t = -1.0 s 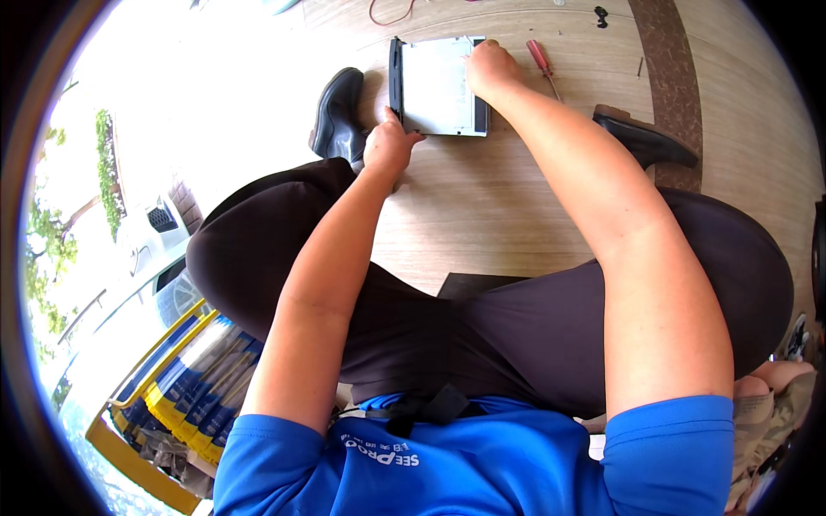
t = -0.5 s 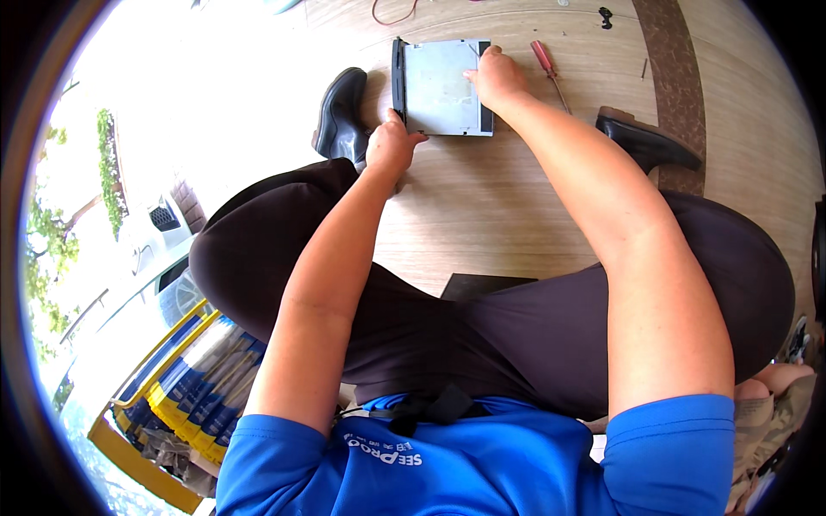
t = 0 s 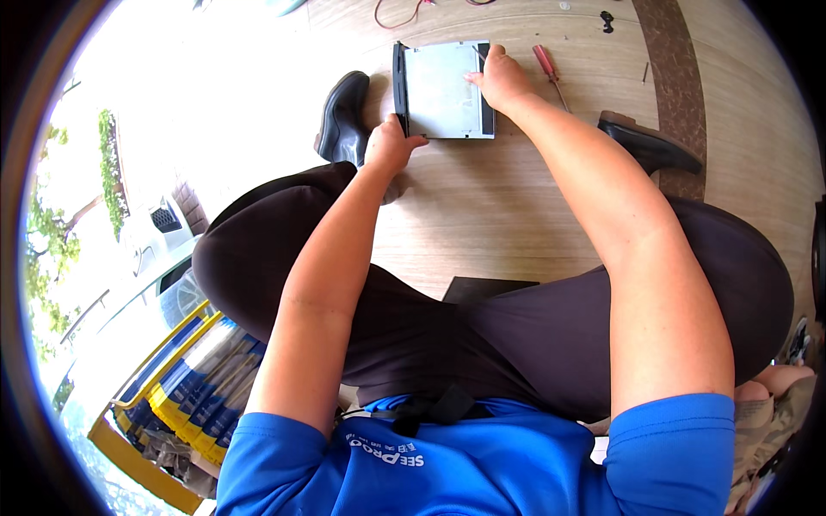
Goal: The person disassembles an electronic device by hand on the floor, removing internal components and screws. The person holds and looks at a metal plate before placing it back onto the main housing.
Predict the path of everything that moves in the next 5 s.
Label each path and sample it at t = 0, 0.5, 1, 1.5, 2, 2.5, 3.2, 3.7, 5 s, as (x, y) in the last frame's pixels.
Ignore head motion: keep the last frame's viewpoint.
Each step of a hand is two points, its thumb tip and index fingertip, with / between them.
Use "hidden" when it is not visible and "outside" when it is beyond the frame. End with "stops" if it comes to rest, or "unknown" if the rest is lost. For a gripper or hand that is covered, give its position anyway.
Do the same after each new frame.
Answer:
left hand: (424, 140)/(396, 129) (424, 141)/(397, 130) (427, 132)/(392, 96) (426, 142)/(392, 92) (425, 140)/(390, 93) (424, 140)/(389, 93) (425, 137)/(392, 97) (421, 139)/(387, 93) (406, 147)/(399, 98)
right hand: (465, 75)/(495, 61) (467, 80)/(496, 60) (467, 79)/(499, 61) (469, 81)/(496, 57) (469, 79)/(499, 62) (472, 76)/(498, 63) (476, 74)/(485, 70) (470, 88)/(490, 84) (464, 88)/(472, 90)

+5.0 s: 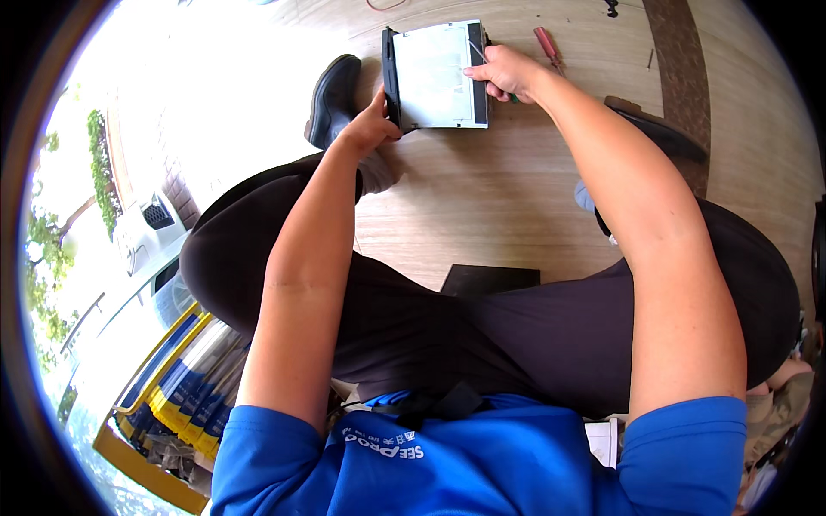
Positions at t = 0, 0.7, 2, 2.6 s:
left hand: (401, 133)/(393, 81) (401, 134)/(394, 82) (400, 136)/(392, 82) (409, 70)/(392, 88)

